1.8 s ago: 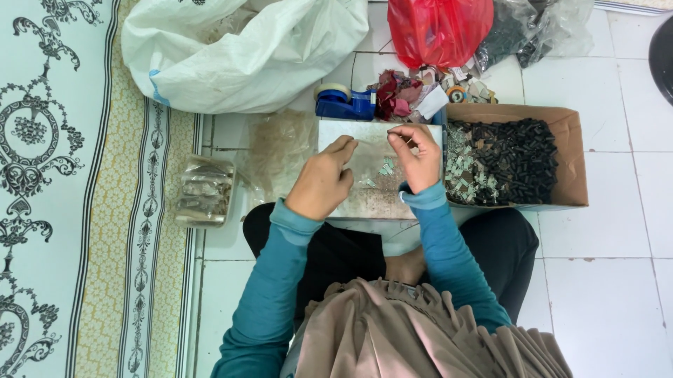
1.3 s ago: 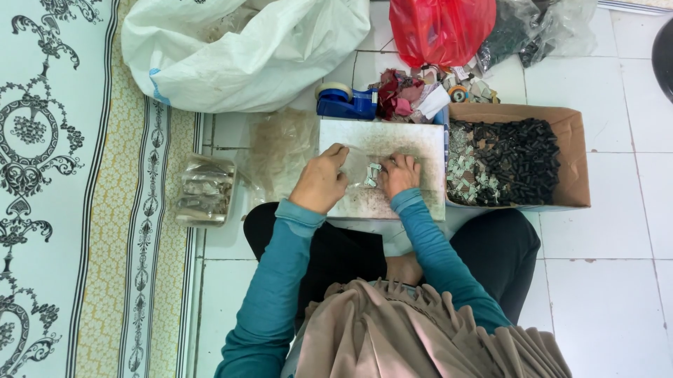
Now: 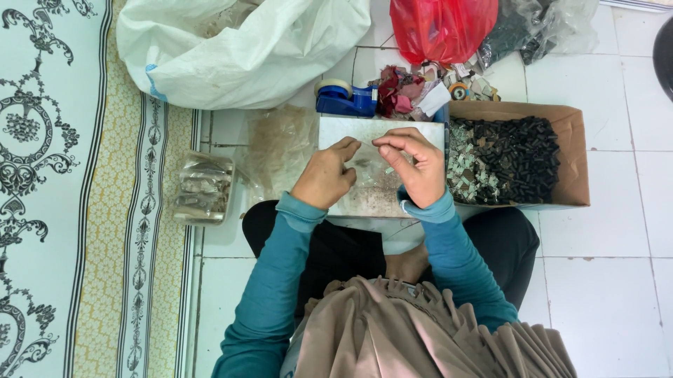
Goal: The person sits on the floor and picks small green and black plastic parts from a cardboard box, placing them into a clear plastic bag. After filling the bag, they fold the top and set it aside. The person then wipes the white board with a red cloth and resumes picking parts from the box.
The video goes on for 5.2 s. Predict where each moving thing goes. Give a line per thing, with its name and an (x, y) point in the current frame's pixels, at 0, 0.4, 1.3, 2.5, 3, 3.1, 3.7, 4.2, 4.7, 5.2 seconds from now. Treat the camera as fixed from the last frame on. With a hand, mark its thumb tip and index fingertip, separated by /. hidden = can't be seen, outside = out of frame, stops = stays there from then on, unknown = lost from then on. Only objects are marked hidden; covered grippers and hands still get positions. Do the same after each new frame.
small clear plastic bag: (364, 161) (353, 145) (358, 166) (356, 170) (360, 157) (359, 168) (357, 171) (357, 158) (358, 160) (361, 162)
left hand: (356, 168)/(361, 139) (340, 160)/(343, 126) (342, 173)/(346, 142) (345, 177)/(350, 147) (347, 170)/(353, 135) (348, 176)/(353, 147) (342, 178)/(350, 149) (341, 168)/(347, 135) stops
right hand: (379, 147)/(377, 139) (379, 159)/(383, 149) (387, 158)/(389, 154) (376, 172)/(383, 155) (375, 178)/(381, 173) (374, 181)/(380, 173) (376, 181)/(376, 175) (377, 170)/(382, 161) (361, 157)/(368, 148) (398, 165)/(403, 156)

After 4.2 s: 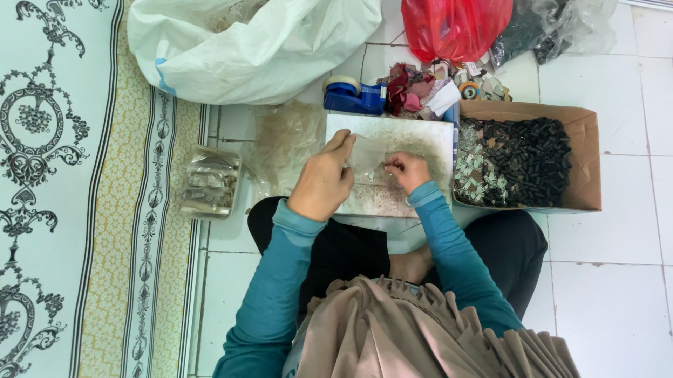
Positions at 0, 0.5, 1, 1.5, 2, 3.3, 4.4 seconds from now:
left hand: (347, 166)/(354, 133) (353, 168)/(357, 137) (350, 169)/(358, 137) (353, 170)/(359, 135) (359, 175)/(367, 138) (351, 163)/(357, 129) (353, 170)/(358, 133)
right hand: (383, 168)/(388, 160) (368, 156)/(375, 146) (404, 164)/(410, 155) (401, 167)/(407, 159) (399, 168)/(402, 164) (386, 170)/(391, 168) (369, 174)/(378, 168)

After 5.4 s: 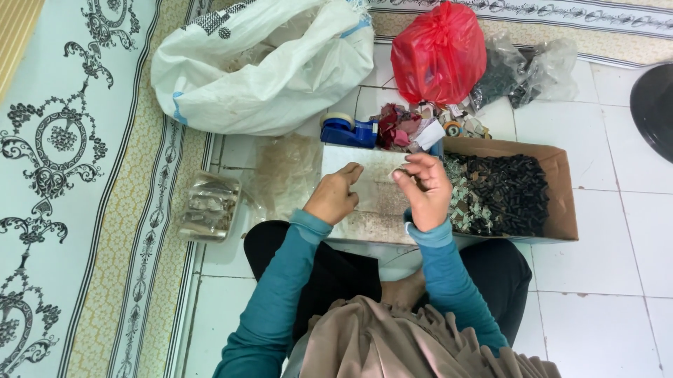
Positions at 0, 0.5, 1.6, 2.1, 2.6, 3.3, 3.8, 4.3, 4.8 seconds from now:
small clear plastic bag: (374, 184) (387, 173) (391, 168) (377, 202) (381, 206) (378, 201) (379, 199) stops
left hand: (356, 193)/(361, 166) (359, 182)/(364, 141) (373, 143)/(404, 115) (339, 189)/(354, 168) (373, 233)/(385, 212) (367, 209)/(365, 213) (379, 220)/(379, 200) (390, 234)/(388, 205) (392, 230)/(382, 200)
right hand: (394, 172)/(409, 158) (425, 180)/(425, 169) (389, 157)/(390, 139) (392, 223)/(395, 219) (391, 228)/(395, 223) (390, 214)/(396, 192) (390, 213)/(386, 201) (396, 213)/(394, 193) (400, 208)/(388, 192)

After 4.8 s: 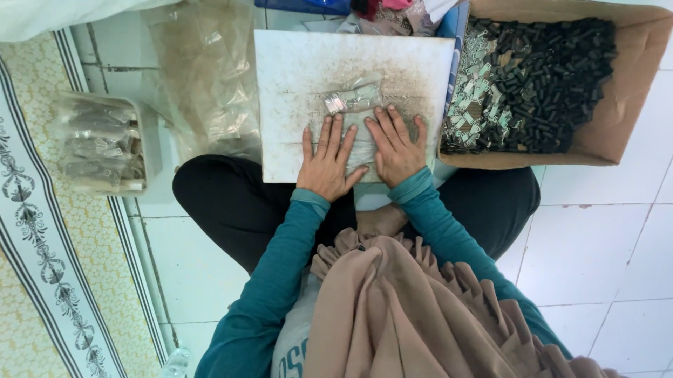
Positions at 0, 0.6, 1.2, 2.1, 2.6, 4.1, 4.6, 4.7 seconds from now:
left hand: (370, 166)/(356, 126) (370, 165)/(358, 125) (364, 165)/(359, 146) (349, 153)/(347, 146) (329, 128)/(325, 123) (351, 140)/(350, 135) (338, 142)/(335, 139) (336, 142)/(332, 140)
right hand: (382, 141)/(365, 117) (358, 146)/(365, 115) (359, 152)/(370, 116) (372, 141)/(371, 138) (370, 119)/(376, 114) (372, 145)/(369, 135) (374, 133)/(375, 130) (373, 128)/(376, 125)

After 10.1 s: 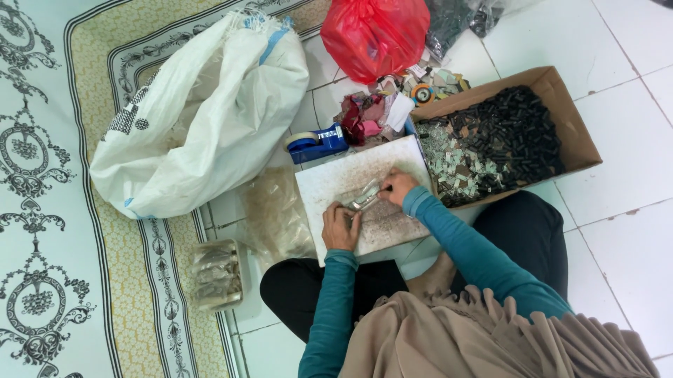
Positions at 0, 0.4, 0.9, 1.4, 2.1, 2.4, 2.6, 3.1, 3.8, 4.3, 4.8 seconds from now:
strip of clear tape: hidden hidden hidden hidden (341, 134) (345, 136) (353, 132) (365, 152) (369, 194) (369, 197) hidden
left hand: (362, 212)/(350, 215) (356, 212)/(361, 197) (355, 210)/(360, 193) (354, 210)/(359, 192) stops
right hand: (376, 196)/(383, 192) (372, 189)/(377, 185) (335, 130)/(333, 128) (333, 134)/(336, 133) (344, 126)/(348, 127) (349, 131)/(354, 131) (358, 125)/(360, 126) (373, 143)/(362, 149) (374, 188)/(368, 191) (371, 198)/(372, 179) (379, 192)/(380, 179)

